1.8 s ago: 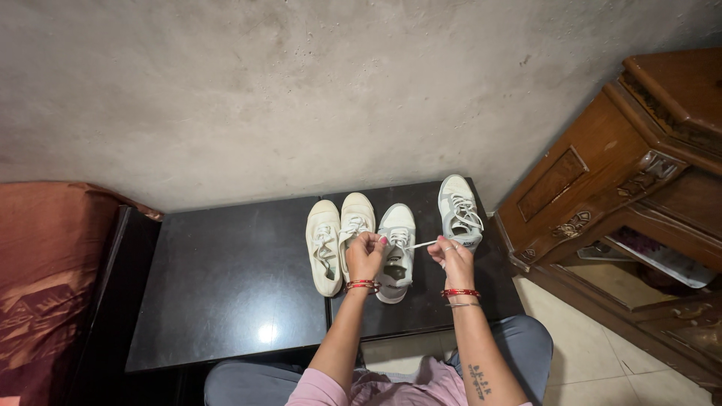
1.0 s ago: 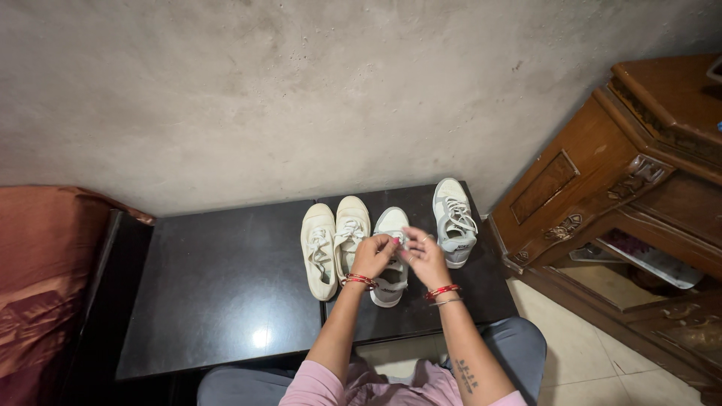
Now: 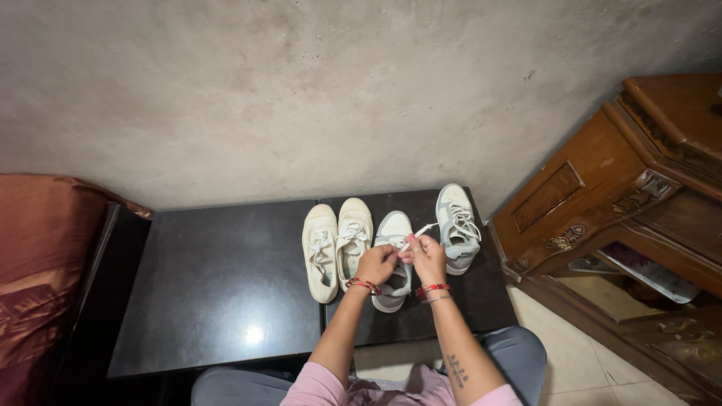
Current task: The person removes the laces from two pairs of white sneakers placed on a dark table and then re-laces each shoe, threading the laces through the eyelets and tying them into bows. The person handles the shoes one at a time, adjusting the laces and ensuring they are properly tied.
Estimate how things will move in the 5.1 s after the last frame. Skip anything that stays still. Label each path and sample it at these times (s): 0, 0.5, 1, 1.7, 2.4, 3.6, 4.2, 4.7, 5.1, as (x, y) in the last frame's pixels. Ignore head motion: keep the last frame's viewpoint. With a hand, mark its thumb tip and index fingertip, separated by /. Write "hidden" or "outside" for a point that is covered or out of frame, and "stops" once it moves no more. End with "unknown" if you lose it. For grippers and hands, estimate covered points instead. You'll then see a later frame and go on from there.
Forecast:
left hand: (397, 256)/(398, 253) (395, 253)/(392, 252) (395, 253)/(391, 252) (393, 252)/(390, 251) (371, 246)/(367, 248) (380, 245)/(377, 249) (395, 251)/(390, 251) (399, 257)/(400, 255) (393, 255)/(391, 254)
right hand: (412, 238)/(405, 244) (403, 262)/(401, 238) (403, 255)/(401, 239) (394, 264)/(403, 253) (420, 258)/(420, 253) (413, 257)/(409, 252) (411, 250)/(408, 245) (404, 256)/(400, 248) (402, 257)/(395, 239)

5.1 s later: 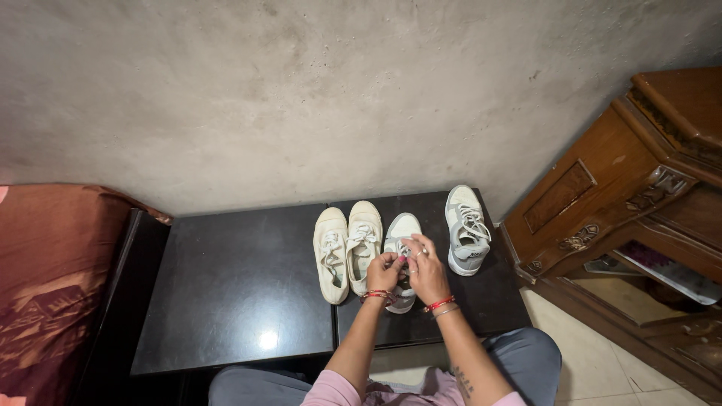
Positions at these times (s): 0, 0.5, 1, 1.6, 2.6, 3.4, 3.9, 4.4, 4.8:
white and grey sneaker: (403, 262) (402, 259) (403, 259) (403, 260) (403, 261) (402, 247) stops
white and grey sneaker: (467, 230) (467, 230) (467, 230) (467, 230) (467, 230) (467, 230) (467, 231) (456, 256) (447, 264)
left hand: (402, 257)/(401, 257) (401, 264)/(397, 259) (402, 262)/(397, 259) (402, 259)/(401, 257) (392, 257)/(384, 248) (394, 258)/(387, 256) (391, 255)/(384, 255) (396, 253)/(382, 240) (441, 268)/(446, 259)
right hand: (412, 260)/(403, 242) (409, 265)/(399, 250) (409, 261)/(408, 256) (408, 261)/(410, 256) (418, 262)/(424, 255) (420, 257)/(424, 248) (451, 263)/(458, 245) (435, 288)/(442, 276) (439, 290)/(443, 281)

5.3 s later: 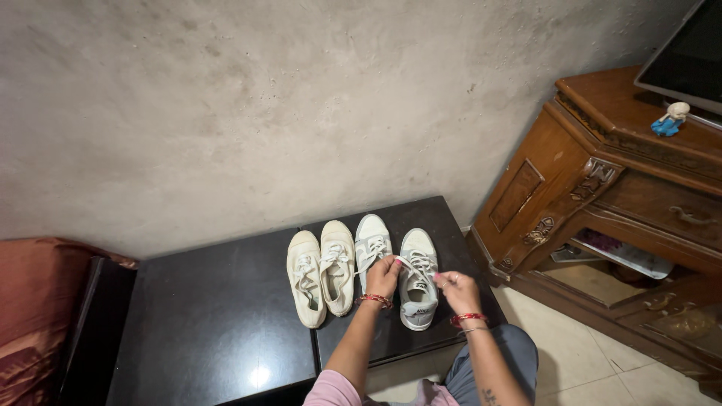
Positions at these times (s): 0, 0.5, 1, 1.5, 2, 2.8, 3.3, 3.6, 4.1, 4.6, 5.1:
left hand: (399, 261)/(401, 264) (405, 253)/(413, 254) (427, 271)/(426, 266) (418, 270)/(421, 263) (420, 267)/(415, 272) (415, 275)/(411, 275) (418, 277)/(416, 275) (417, 274)/(416, 272) (417, 266)/(415, 267) (411, 265)/(405, 266) (411, 260)/(405, 272)
right hand: (437, 276)/(437, 280) (450, 259)/(446, 262) (431, 270)/(431, 263) (432, 273)/(431, 266) (436, 265)/(432, 260) (420, 284)/(417, 267) (426, 279)/(428, 271) (433, 275)/(432, 268) (445, 269)/(439, 271) (458, 270)/(450, 273) (449, 275)/(445, 277)

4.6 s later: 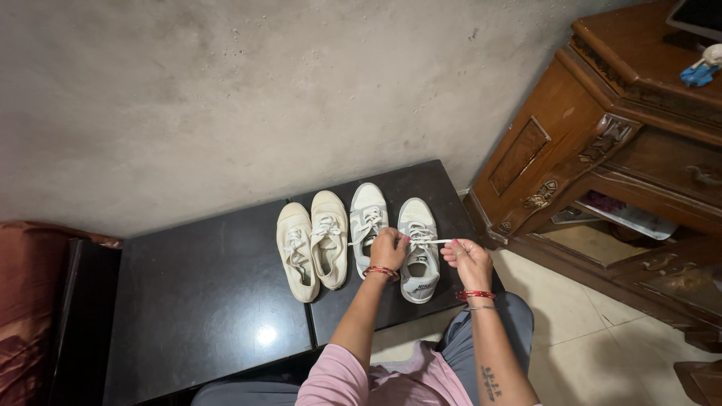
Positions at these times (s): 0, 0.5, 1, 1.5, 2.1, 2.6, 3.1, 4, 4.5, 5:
left hand: (407, 238)/(401, 239) (407, 233)/(402, 245) (406, 229)/(403, 246) (414, 232)/(407, 250) (418, 244)/(418, 247) (412, 241)/(410, 243) stops
right hand: (455, 241)/(447, 245) (447, 247)/(442, 248) (452, 246)/(446, 246) (452, 246)/(447, 245) (433, 228)/(426, 229) (426, 239)/(422, 222) (416, 245)/(413, 236) (413, 244)/(415, 238) stops

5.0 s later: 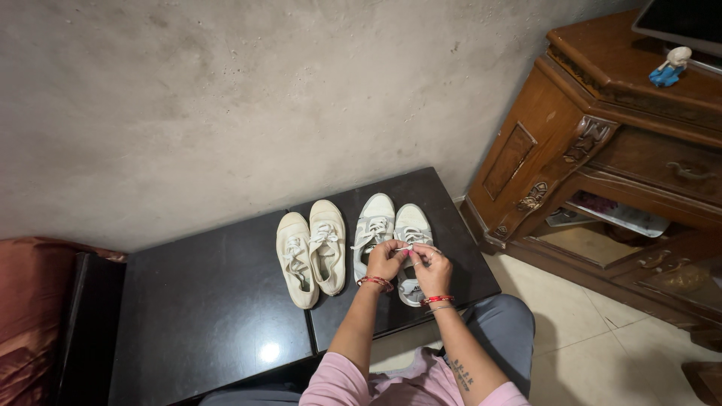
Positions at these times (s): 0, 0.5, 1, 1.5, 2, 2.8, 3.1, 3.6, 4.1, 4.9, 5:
left hand: (406, 253)/(408, 249) (406, 253)/(406, 248) (407, 254)/(405, 246) (407, 253)/(406, 248) (405, 251)/(405, 247) (408, 260)/(400, 241) (408, 263)/(401, 240) (408, 266)/(400, 243) (408, 255)/(400, 241) (383, 277)/(387, 264) (384, 276)/(388, 263)
right hand: (412, 252)/(415, 247) (412, 252)/(415, 249) (418, 248)/(423, 248) (417, 250)/(423, 241) (430, 251)/(434, 244) (427, 237)/(428, 232) (418, 240)/(416, 232) (415, 242)/(415, 236) (414, 259)/(425, 240) (401, 277)/(405, 249) (402, 277)/(405, 248)

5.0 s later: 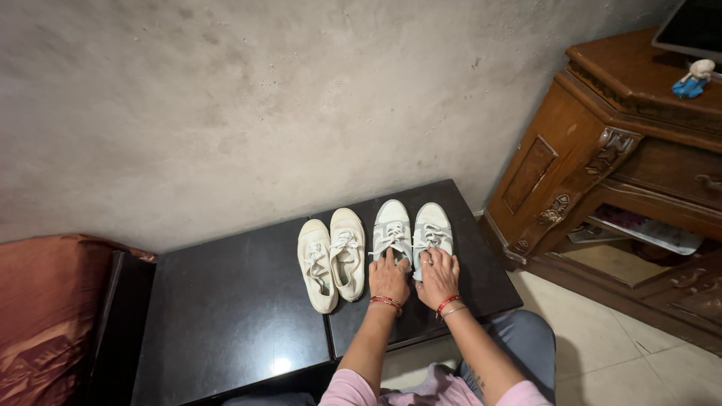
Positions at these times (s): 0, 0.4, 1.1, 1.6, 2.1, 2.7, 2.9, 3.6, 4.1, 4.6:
cream canvas shoe: (317, 265) (317, 265) (317, 265) (319, 262) (325, 256) (326, 259) (326, 254) stops
cream canvas shoe: (347, 254) (347, 254) (350, 253) (351, 252) (359, 251) (359, 253) (359, 250) stops
left hand: (402, 280)/(405, 267) (407, 284)/(403, 255) (370, 281)/(359, 277) (350, 280)/(345, 274) (351, 282)/(351, 274) (355, 288)/(361, 257) (356, 279)/(360, 266) (409, 310)/(402, 288) (415, 324)/(406, 306) (390, 303)/(380, 287)
right hand: (419, 282)/(423, 253) (421, 284)/(423, 256) (418, 284)/(422, 255) (419, 283)/(422, 255) (410, 288)/(424, 249) (400, 297)/(404, 261) stops

